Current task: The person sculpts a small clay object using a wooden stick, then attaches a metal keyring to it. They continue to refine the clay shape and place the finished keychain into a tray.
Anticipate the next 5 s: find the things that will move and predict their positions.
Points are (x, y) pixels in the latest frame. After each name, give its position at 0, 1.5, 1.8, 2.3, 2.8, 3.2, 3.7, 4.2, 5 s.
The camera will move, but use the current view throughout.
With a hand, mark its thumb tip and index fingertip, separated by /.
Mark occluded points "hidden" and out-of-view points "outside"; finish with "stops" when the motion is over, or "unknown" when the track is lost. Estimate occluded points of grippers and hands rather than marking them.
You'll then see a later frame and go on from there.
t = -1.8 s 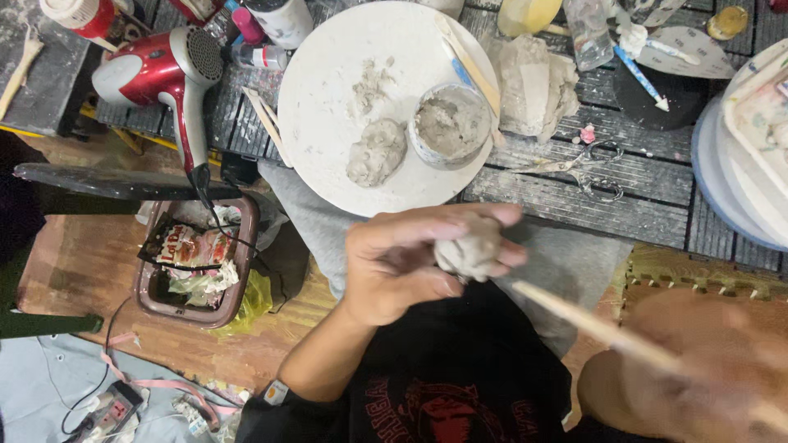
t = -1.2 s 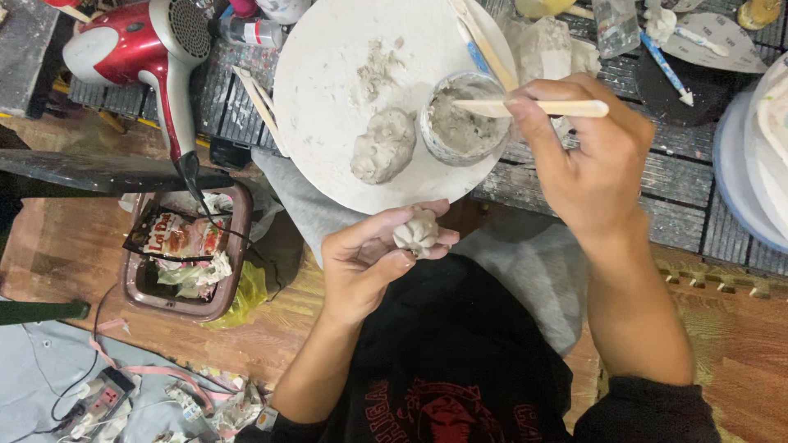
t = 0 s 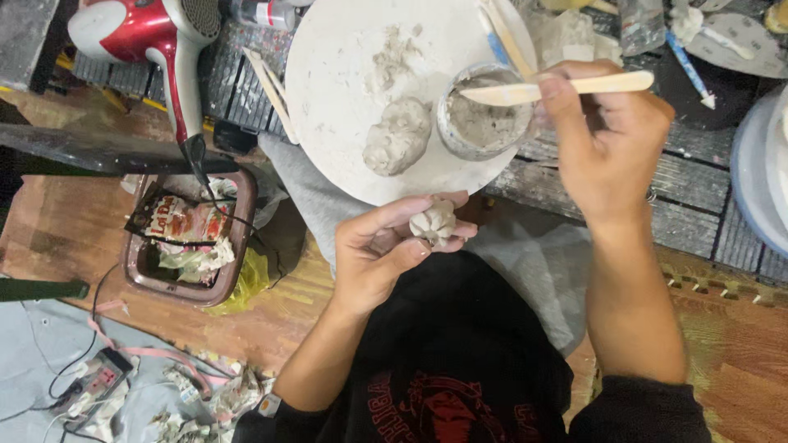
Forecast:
small gray clay figure keychain: (433, 221) (455, 262) (459, 269) (467, 279) (467, 280) (465, 275) (484, 285) (472, 306) (440, 339)
wooden sculpting knife: (557, 89) (602, 348) (626, 337) (622, 336) (623, 340) (629, 344) (669, 322) (655, 314) (649, 341)
left hand: (420, 242)/(430, 197) (451, 314)/(443, 257) (450, 323)/(447, 266) (458, 332)/(458, 275) (458, 332)/(458, 276) (456, 328)/(453, 269) (470, 319)/(497, 244) (450, 320)/(486, 288) (432, 327)/(465, 323)
right hand: (547, 75)/(540, 73) (621, 375)/(614, 349) (667, 359)/(626, 329) (663, 357)/(623, 322) (664, 361)/(624, 324) (670, 368)/(628, 331) (705, 342)/(697, 318) (707, 314)/(668, 324) (667, 332)/(645, 333)

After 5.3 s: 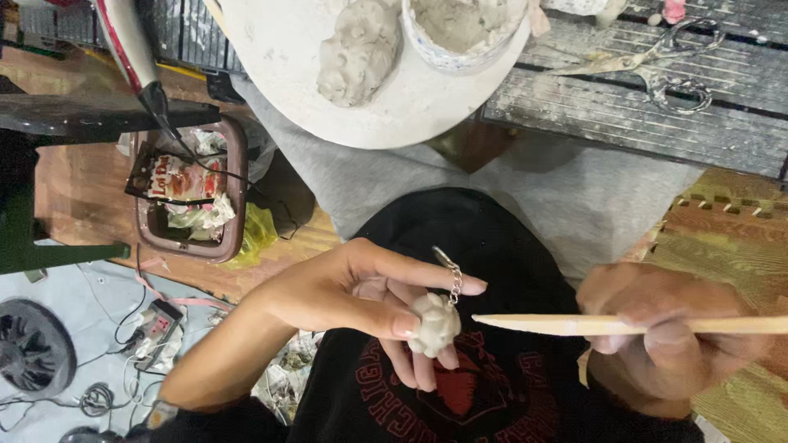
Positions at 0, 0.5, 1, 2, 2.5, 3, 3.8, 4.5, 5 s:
small gray clay figure keychain: (433, 324) (438, 347) (439, 352) (469, 297) (474, 300) (466, 238) (447, 248) stops
wooden sculpting knife: (640, 325) (629, 351) (630, 348) (689, 375) (681, 381) (730, 304) (649, 303) (650, 305) (635, 337)
left hand: (409, 326)/(473, 287) (408, 361)/(477, 302) (411, 368)/(481, 307) (484, 341)/(471, 258) (490, 343)/(479, 250) (488, 265)/(465, 179) (473, 275)/(431, 217) (479, 280)/(438, 220) (478, 275)/(427, 222)
right hand: (661, 330)/(627, 305) (660, 369)/(640, 350) (685, 367)/(639, 347) (679, 382)/(699, 392) (674, 391)/(672, 390) (774, 334)/(731, 299) (641, 325)/(625, 285) (675, 327)/(661, 303) (654, 372)/(636, 332)

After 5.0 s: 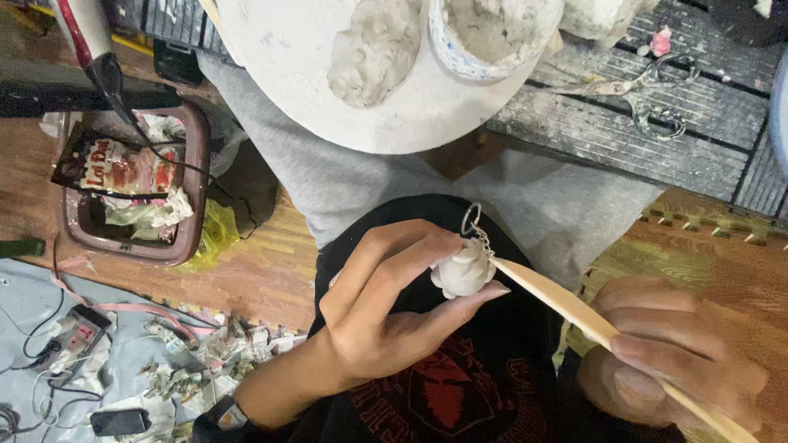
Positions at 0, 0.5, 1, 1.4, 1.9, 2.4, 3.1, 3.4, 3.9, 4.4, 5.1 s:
small gray clay figure keychain: (464, 268) (466, 275) (466, 277) (463, 278) (461, 276) (468, 275) (464, 238) (477, 294) (510, 357) (558, 354) (596, 290)
wooden sculpting knife: (628, 349) (628, 354) (625, 362) (610, 371) (622, 377) (667, 327) (648, 231) (642, 257) (708, 420) outside outside
left hand: (491, 291)/(449, 237) (494, 300)/(449, 243) (494, 298)/(455, 251) (492, 291)/(450, 251) (494, 302)/(445, 245) (475, 320)/(466, 237) (431, 225)/(483, 241) (443, 272)/(485, 280) (471, 373)/(510, 328) (533, 351)/(626, 332) (536, 336)/(668, 237)
right hand: (648, 383)/(626, 344) (654, 378)/(630, 349) (646, 393)/(634, 364) (608, 391)/(612, 370) (643, 391)/(603, 352) (716, 342)/(703, 309) (694, 268)/(668, 240) (688, 285)/(660, 257) (754, 407)/(730, 390) outside outside

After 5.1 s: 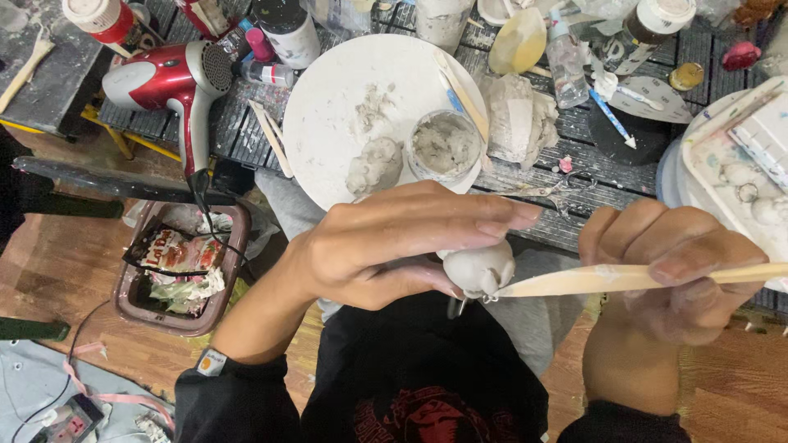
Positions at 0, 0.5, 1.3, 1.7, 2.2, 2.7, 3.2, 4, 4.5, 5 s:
small gray clay figure keychain: (478, 266) (477, 266) (482, 272) (483, 271) (484, 275) (483, 276) (485, 230) (491, 261) (488, 257) (485, 249)
wooden sculpting knife: (659, 276) (714, 295) (664, 256) (665, 255) (663, 259) (662, 260) (728, 240) (682, 274) (675, 279) (663, 306)
left hand: (458, 305)/(494, 230) (454, 305)/(494, 230) (454, 306)/(510, 243) (456, 306)/(512, 244) (457, 305)/(513, 248) (458, 311)/(514, 250) (455, 249)/(489, 196) (450, 265)/(502, 227) (452, 267)/(495, 225) (462, 285)/(483, 220)
right hand: (710, 299)/(653, 276) (747, 315)/(723, 305) (700, 254)/(678, 255) (696, 247)/(681, 254) (703, 260)/(679, 260) (707, 262)/(680, 262) outside/(747, 236) outside/(696, 260) (770, 315)/(682, 273) (713, 347)/(678, 297)

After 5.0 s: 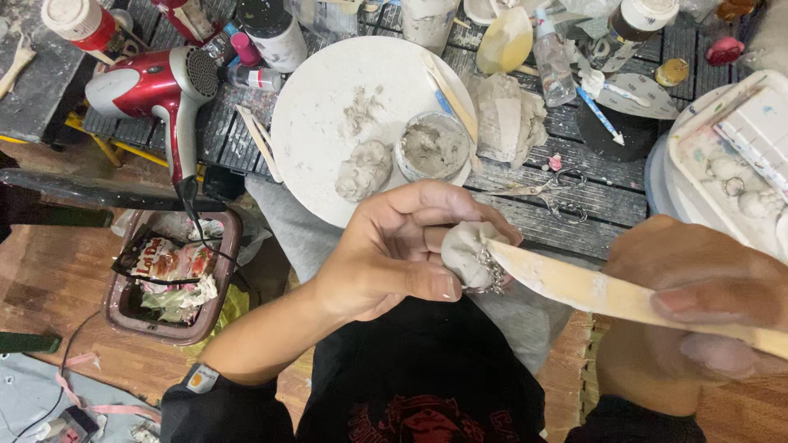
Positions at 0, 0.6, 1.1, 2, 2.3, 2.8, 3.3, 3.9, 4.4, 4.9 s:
small gray clay figure keychain: (474, 252) (470, 246) (468, 233) (458, 232) (454, 228) (454, 232) (452, 210) (452, 225) (454, 222) (462, 221)
wooden sculpting knife: (653, 304) (651, 303) (667, 279) (619, 283) (614, 276) (607, 280) (624, 235) (562, 227) (569, 173) (552, 131)
left hand: (452, 288)/(472, 223) (450, 277)/(468, 217) (451, 262)/(468, 191) (481, 251)/(445, 216) (477, 245)/(439, 215) (478, 244)/(443, 220) (441, 225)/(453, 178) (441, 246)/(455, 193) (448, 242)/(461, 191) (443, 230)/(470, 193)
right hand: (702, 344)/(667, 294) (748, 351)/(676, 285) (777, 321)/(689, 275) (656, 300)/(634, 274) (651, 299)/(625, 270) (638, 302)/(632, 273) (629, 287)/(632, 257) (484, 264)/(532, 257) (525, 229)/(565, 191) (502, 175)/(539, 131)

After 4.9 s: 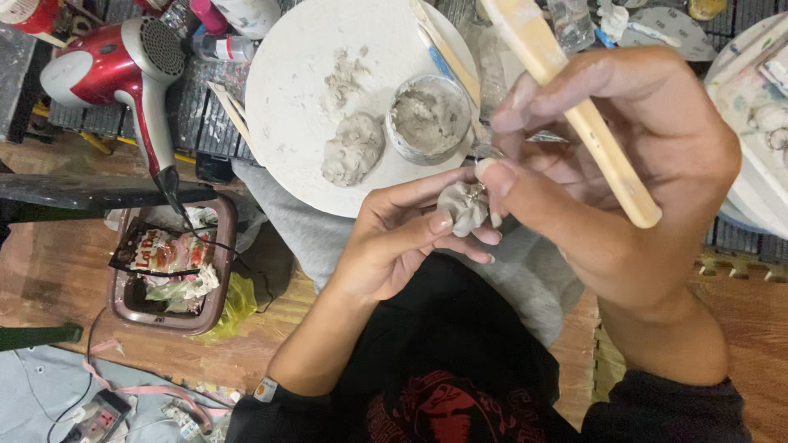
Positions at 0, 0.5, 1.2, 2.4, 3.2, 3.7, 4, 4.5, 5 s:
small gray clay figure keychain: (463, 207) (461, 216) (462, 229) (462, 233) (456, 206) (372, 163) (360, 153) (367, 145) (618, 231)
wooden sculpting knife: (569, 96) (592, 71) (565, 82) (579, 66) (526, 46) (563, 71) (492, 57) (432, 77) (432, 77)
left hand: (442, 215)/(472, 169) (427, 207)/(479, 180) (430, 210)/(483, 205) (422, 206)/(490, 211) (428, 189)/(484, 164) (341, 163)/(393, 117) (327, 158)/(385, 126) (330, 145)/(407, 107) (616, 215)/(648, 196)
right hand: (507, 155)/(553, 98) (509, 116)/(563, 55) (488, 128)/(529, 71) (497, 105)/(536, 43) (486, 101)/(499, 51) (564, 78)/(545, 68) (501, 73)/(503, 52) (460, 31)/(452, 16) (619, 297)/(719, 233)

